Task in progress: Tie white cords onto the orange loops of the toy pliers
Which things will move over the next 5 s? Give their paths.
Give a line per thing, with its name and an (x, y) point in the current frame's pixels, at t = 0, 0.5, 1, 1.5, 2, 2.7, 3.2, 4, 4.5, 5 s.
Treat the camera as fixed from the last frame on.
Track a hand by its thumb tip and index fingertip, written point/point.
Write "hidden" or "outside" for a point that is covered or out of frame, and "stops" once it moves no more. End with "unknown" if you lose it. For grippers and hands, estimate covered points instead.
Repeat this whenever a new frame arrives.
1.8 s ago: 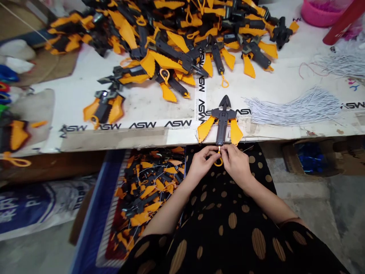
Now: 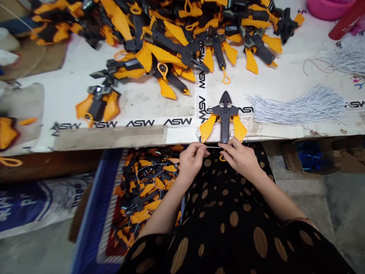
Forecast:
white cord: (213, 147) (196, 154) (199, 142) (203, 141) (202, 140) (203, 140) (205, 141) (208, 139) (205, 144) (201, 151)
left hand: (204, 147)/(206, 150) (191, 151)/(194, 156) (194, 143)/(196, 144) (201, 143)/(203, 136) (201, 143)/(203, 136) (202, 143)/(203, 137) (203, 145)/(203, 138) (208, 142)/(210, 141) unknown
right hand: (222, 152)/(219, 144) (199, 156)/(194, 153) (206, 140)/(205, 142) (207, 138)/(209, 141) (204, 136)/(206, 138) (207, 136)/(206, 139) (207, 138)/(209, 139) (209, 141)/(208, 135) (215, 148)/(205, 139) (203, 151)/(199, 150)

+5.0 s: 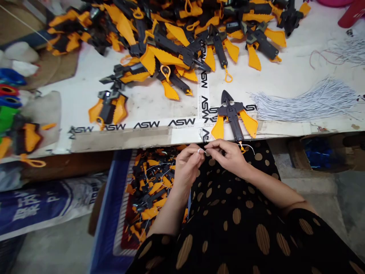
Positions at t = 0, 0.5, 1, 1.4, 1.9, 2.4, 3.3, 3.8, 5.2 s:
black and orange toy pliers: (233, 116) (233, 116) (233, 116) (233, 116) (233, 116) (233, 116) (233, 116) (233, 116) (225, 116)
white cord: (204, 151) (206, 149) (208, 152) (213, 154) (214, 153) (212, 153) (214, 155) (215, 154) (237, 150)
left hand: (199, 154)/(202, 154) (202, 154)/(208, 152) (207, 150)/(208, 157) (211, 153)/(212, 153) (211, 153)/(212, 156) (209, 155)/(210, 155) (208, 158)/(210, 160) (208, 160)/(206, 154) (242, 133)/(240, 132)
right hand: (206, 150)/(203, 150) (205, 152)/(207, 151) (210, 152)/(209, 155) (211, 154)/(212, 155) (215, 156)/(216, 157) (212, 155)/(213, 154) (215, 155)/(218, 158) (253, 148)/(247, 143) (252, 145)/(246, 139)

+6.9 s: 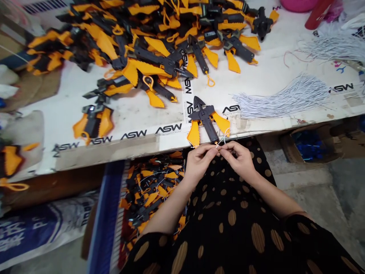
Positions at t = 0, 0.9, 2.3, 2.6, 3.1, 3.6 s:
white cord: (222, 145) (221, 147) (216, 152) (213, 152) (212, 157) (216, 134)
left hand: (216, 149)/(219, 149) (217, 153)/(214, 157) (211, 157)/(210, 158) (206, 156)/(206, 155) (205, 157)/(206, 158) (214, 133)/(204, 120)
right hand: (221, 151)/(219, 150) (218, 154)/(217, 156) (214, 157)/(215, 158) (212, 155)/(215, 157) (216, 157)/(219, 160) (248, 123)/(247, 120)

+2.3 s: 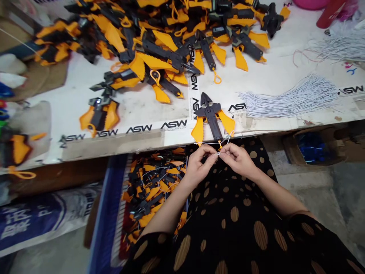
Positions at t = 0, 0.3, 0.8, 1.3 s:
white cord: (221, 150) (219, 150) (218, 154) (221, 132)
left hand: (216, 155)/(215, 155) (212, 154)/(212, 153) (211, 154)/(212, 156) (219, 131)/(210, 117)
right hand: (220, 155)/(220, 156) (218, 153)/(220, 155) (222, 154)/(225, 158) (255, 122)/(254, 119)

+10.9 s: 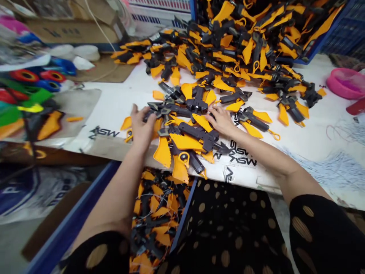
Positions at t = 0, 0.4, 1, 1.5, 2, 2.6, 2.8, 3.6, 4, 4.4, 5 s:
black and orange toy pliers: (202, 137) (205, 132) (242, 153) (240, 151) (248, 160) (239, 161) (231, 161) (250, 162) (247, 159) stops
white cord: hidden hidden hidden hidden hidden (285, 174) (274, 179) (256, 207) (253, 193) (252, 192) (248, 191)
black and orange toy pliers: (171, 110) (173, 114) (174, 130) (167, 127) stops
black and orange toy pliers: (194, 161) (194, 160) (191, 144) (195, 148) stops
left hand: (155, 116)/(149, 110) (196, 169)/(189, 149) (194, 147)/(186, 132) (232, 172)/(231, 161) (238, 197)/(236, 194) (230, 198)/(226, 195) (241, 203)/(234, 199) (250, 199)/(240, 190) (249, 200)/(243, 192) (250, 200)/(244, 191) (245, 193)/(242, 192)
right hand: (205, 116)/(207, 111) (219, 154)/(217, 138) (271, 160)/(266, 148) (275, 153)/(274, 148) (289, 178)/(288, 178) (287, 176)/(283, 174) (277, 184)/(272, 179) (260, 213)/(251, 209) (254, 198)/(249, 194) (251, 196)/(247, 194) (251, 195)/(246, 190)

